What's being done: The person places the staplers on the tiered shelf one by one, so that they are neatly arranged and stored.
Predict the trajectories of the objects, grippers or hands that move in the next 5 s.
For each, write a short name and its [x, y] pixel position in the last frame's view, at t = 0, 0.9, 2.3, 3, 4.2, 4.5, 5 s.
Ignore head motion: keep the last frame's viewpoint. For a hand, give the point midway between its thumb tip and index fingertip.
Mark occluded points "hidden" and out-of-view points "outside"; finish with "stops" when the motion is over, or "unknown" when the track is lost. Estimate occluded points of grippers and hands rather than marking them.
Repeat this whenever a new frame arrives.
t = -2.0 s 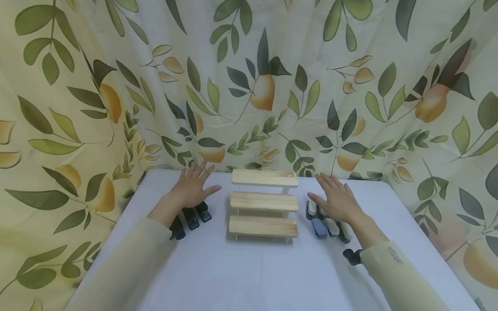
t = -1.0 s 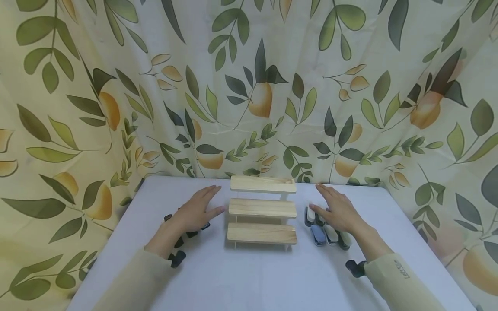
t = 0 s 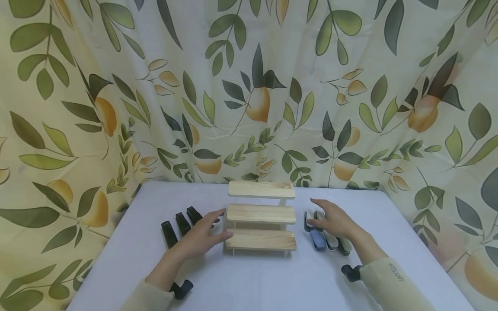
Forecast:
small white stapler: [309, 220] [309, 220] [310, 220] [309, 218] [311, 210] [310, 206] [308, 200]
left hand: [238, 219] [242, 231] [243, 237] stops

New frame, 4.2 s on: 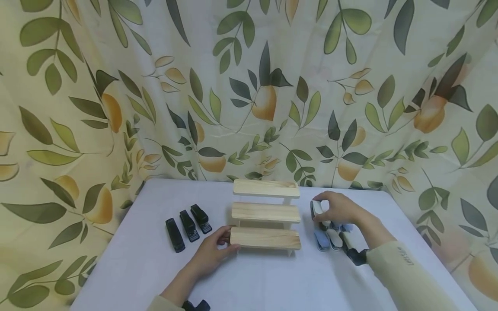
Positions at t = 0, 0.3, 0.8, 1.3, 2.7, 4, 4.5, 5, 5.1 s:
small white stapler: [316, 209] [315, 206] [314, 200] [314, 193] [295, 181] [273, 177] [264, 177] [257, 177] [256, 177]
right hand: [321, 210] [321, 206] [319, 200] [318, 194] [301, 180] [277, 177] [268, 177] [262, 175] [261, 175]

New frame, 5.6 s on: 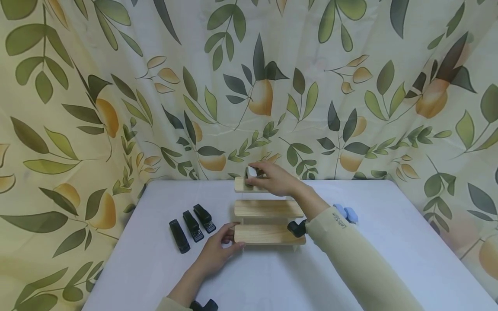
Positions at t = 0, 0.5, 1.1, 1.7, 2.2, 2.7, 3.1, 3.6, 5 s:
right hand: [256, 173] [252, 174] [250, 176] [249, 177] [248, 178] [248, 178] [249, 178] [249, 178] [271, 179]

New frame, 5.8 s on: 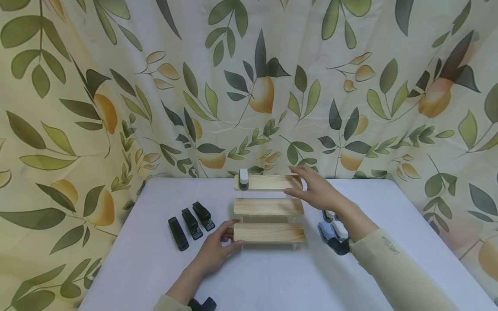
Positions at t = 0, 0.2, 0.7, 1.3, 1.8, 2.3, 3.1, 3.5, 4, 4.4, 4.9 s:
right hand: [295, 178] [299, 178] [310, 180] [320, 189] [326, 198] [331, 204] stops

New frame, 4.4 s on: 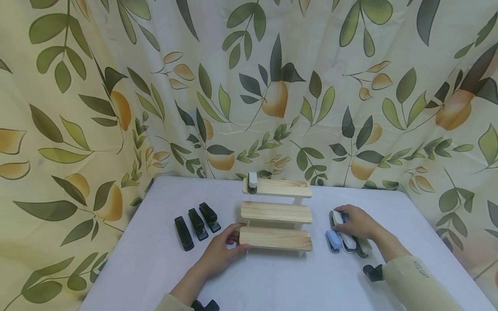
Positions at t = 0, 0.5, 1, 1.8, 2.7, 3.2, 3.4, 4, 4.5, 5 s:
small white stapler: [336, 219] [335, 217] [332, 213] [328, 205] [324, 193] [320, 188] [319, 187] [313, 184] [307, 183] [300, 182]
right hand: [341, 219] [341, 217] [337, 213] [332, 204] [331, 192] [326, 188] [324, 187] [319, 184] [312, 183] [306, 182]

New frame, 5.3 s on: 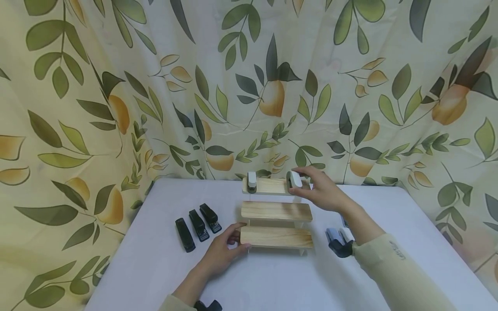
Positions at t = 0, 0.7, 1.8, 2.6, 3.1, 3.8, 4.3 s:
small white stapler: [294, 180] [284, 181] [274, 180] stops
right hand: [299, 180] [289, 182] [279, 181] [276, 181] stops

